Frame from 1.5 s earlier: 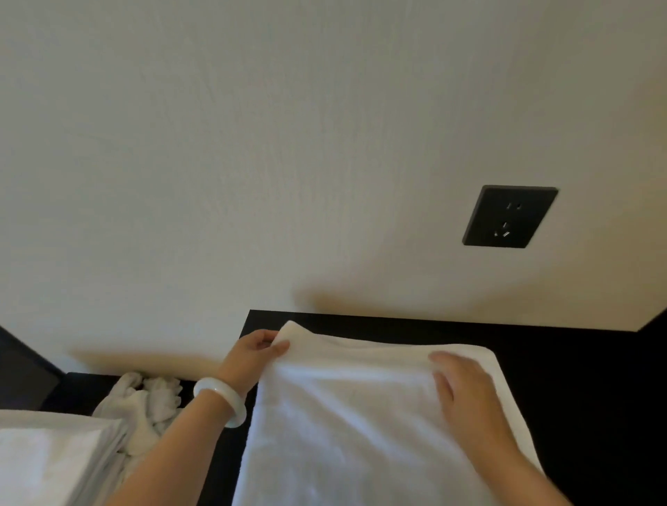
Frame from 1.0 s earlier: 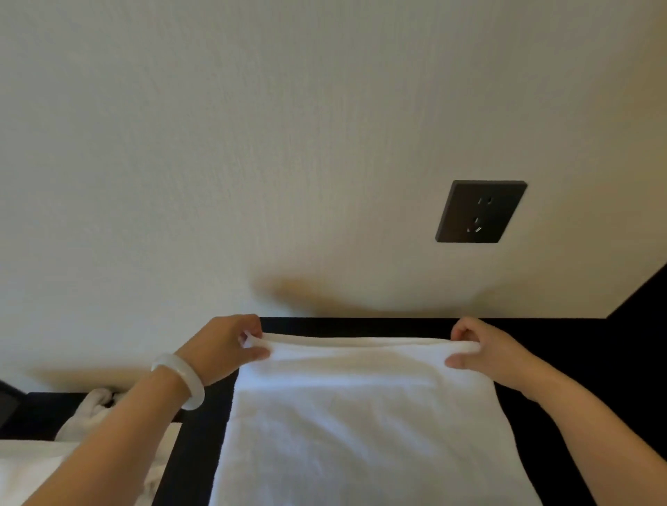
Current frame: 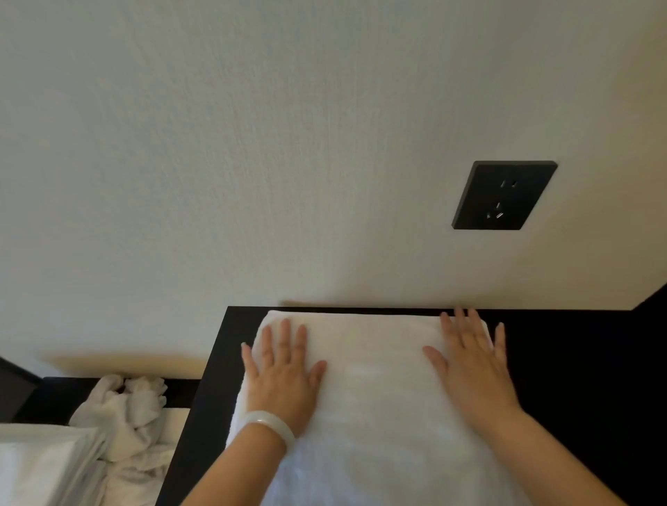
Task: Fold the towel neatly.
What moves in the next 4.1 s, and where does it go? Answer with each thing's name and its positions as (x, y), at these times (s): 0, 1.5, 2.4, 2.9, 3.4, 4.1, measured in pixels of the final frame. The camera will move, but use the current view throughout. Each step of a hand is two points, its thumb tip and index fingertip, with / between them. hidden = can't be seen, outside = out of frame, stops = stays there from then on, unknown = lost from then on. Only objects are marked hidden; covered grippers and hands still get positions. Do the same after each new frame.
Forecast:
large white towel: (377, 428) outside outside outside (374, 503) (375, 503)
left hand: (321, 358)/(303, 321) outside outside/(247, 472) (213, 431)/(220, 435) (214, 415)/(219, 420) (407, 474)/(412, 421)
right hand: (428, 339)/(442, 317) outside (489, 453)/(494, 447) (510, 410)/(500, 399) (489, 383)/(479, 384) (477, 388)/(497, 370)

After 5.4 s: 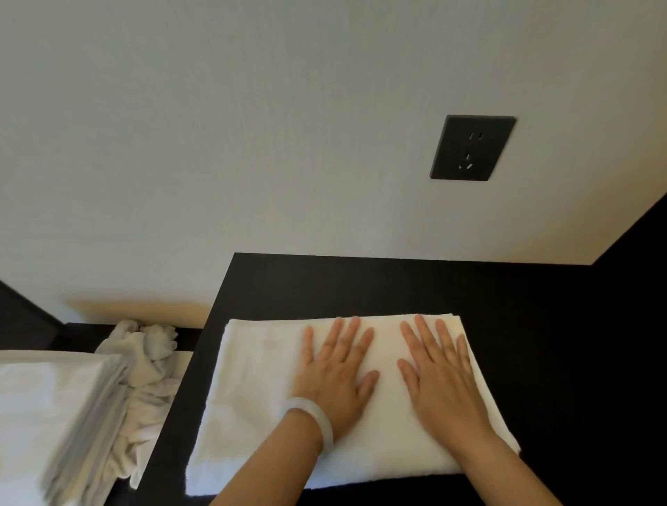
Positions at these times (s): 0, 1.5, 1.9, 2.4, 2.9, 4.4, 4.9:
large white towel: (349, 399) (341, 390) (346, 385) (346, 382) (345, 392) (298, 436) outside
left hand: (374, 370)/(370, 324) (236, 328)/(235, 332) (238, 324)/(233, 331) (213, 336)/(218, 347) (201, 432)/(197, 435) (156, 427)/(152, 440) outside
right hand: (409, 361)/(411, 316) (306, 318)/(304, 316) (314, 305)/(325, 316) (244, 348)/(241, 315) (246, 349)/(243, 319) (389, 390)/(398, 379) (67, 473)/(95, 442)

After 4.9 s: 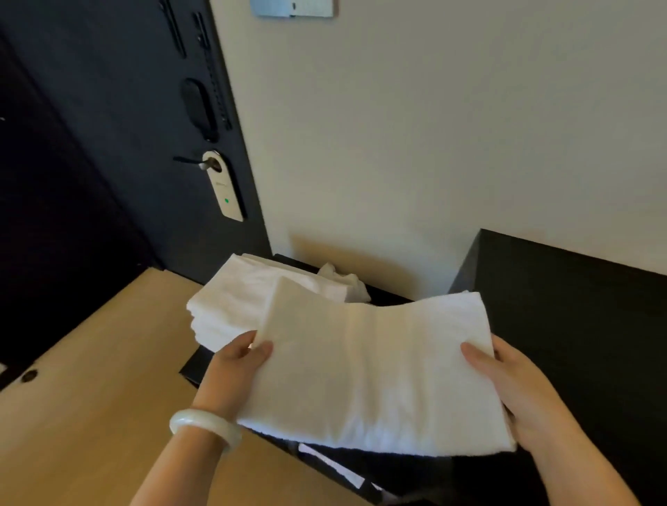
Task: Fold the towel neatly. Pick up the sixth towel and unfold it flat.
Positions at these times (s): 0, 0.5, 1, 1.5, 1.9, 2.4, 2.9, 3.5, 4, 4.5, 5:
large white towel: (373, 373) (282, 329) (268, 288) (274, 297) stops
bundle of crumpled white towels: (344, 282) (344, 282) (344, 282) (344, 282) (344, 282) (344, 282) (344, 282) (356, 339) (372, 294) (463, 196) (619, 265)
small white towel: hidden hidden hidden hidden hidden hidden hidden hidden hidden (463, 153) (649, 188)
left hand: (272, 342)/(280, 338) (205, 298)/(212, 293) (201, 248)/(207, 249) (204, 271)/(210, 268) (225, 287)/(232, 262) (241, 305)/(249, 283) (362, 309)/(369, 288) (358, 306)/(354, 282) (371, 274)/(370, 264) (461, 149)/(457, 138) (644, 226)/(618, 198)
right hand: (463, 344)/(466, 331) (342, 312)/(346, 305) (326, 290)/(330, 287) (331, 303)/(342, 300) (303, 306)/(327, 281) (297, 316)/(319, 296) (368, 347)/(402, 343) (370, 367)/(386, 363) (386, 295)/(392, 289) (511, 181)/(522, 166) outside

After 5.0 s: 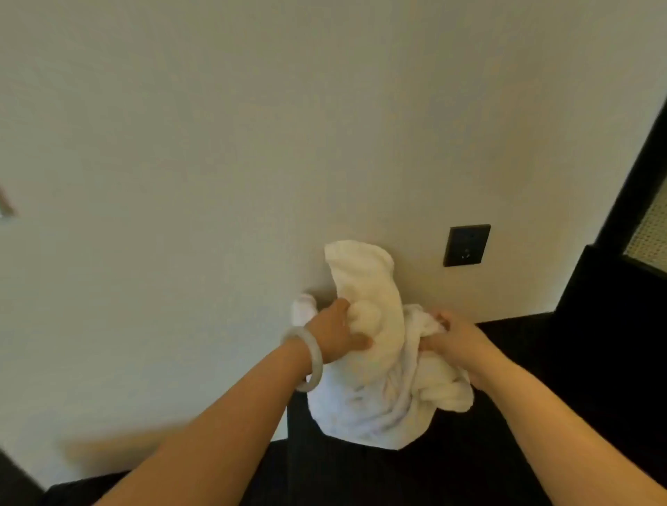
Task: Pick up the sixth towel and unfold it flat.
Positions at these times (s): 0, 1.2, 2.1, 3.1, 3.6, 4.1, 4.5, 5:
bundle of crumpled white towels: (380, 370) (395, 375) stops
small white towel: (367, 303) (398, 281) (506, 424) (529, 399) (549, 404) (567, 400) (549, 374) (544, 338)
left hand: (375, 338)/(355, 313) (372, 232)/(369, 226) (475, 470)/(451, 429) (500, 330)/(508, 346) (510, 350)/(519, 370) (538, 341)/(550, 351) (495, 357)/(505, 364) (419, 306)/(425, 296)
right hand: (410, 337)/(417, 317) (414, 242)/(416, 246) (495, 393)/(483, 377) (506, 357)/(509, 354) (522, 357)/(531, 346) (533, 346)/(542, 339) (562, 278)/(567, 268) (630, 242)/(626, 227)

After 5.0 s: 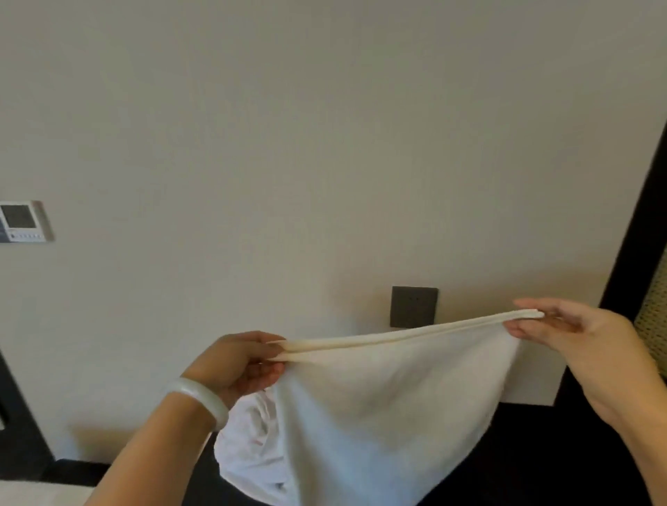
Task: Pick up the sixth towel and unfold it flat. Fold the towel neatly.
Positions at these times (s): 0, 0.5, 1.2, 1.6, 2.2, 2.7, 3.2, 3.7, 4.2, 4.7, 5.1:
small white towel: (386, 417) (416, 379) (448, 391) outside outside outside outside outside outside outside outside
left hand: (277, 356)/(287, 348) (257, 253)/(260, 261) (271, 301)/(275, 305) outside outside outside outside outside/(340, 491) outside outside outside
right hand: (517, 328)/(512, 310) (644, 292)/(601, 257) outside/(659, 327) outside outside outside outside outside/(473, 487) outside outside outside

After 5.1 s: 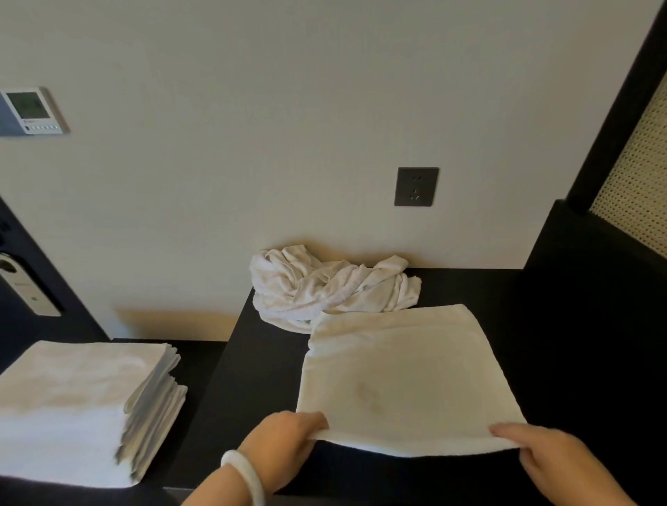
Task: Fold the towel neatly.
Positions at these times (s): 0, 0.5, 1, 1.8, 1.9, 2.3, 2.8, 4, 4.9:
small white towel: (401, 381) (410, 403) (409, 414) (406, 413) (407, 412) (408, 414) (402, 414) (253, 411) (56, 374)
left hand: (317, 432)/(333, 422) (313, 398)/(324, 397) (314, 392)/(313, 400) (309, 358)/(309, 354) (341, 368)/(333, 342) (352, 396)/(340, 376) (365, 417)/(359, 383) (184, 404)/(192, 398) outside
right hand: (507, 438)/(480, 428) (498, 411)/(480, 401) (489, 394)/(487, 394) (490, 370)/(498, 358) (463, 371)/(467, 342) (464, 391)/(479, 363) (410, 414)/(414, 386) (295, 365)/(308, 356) (108, 353)/(125, 344)

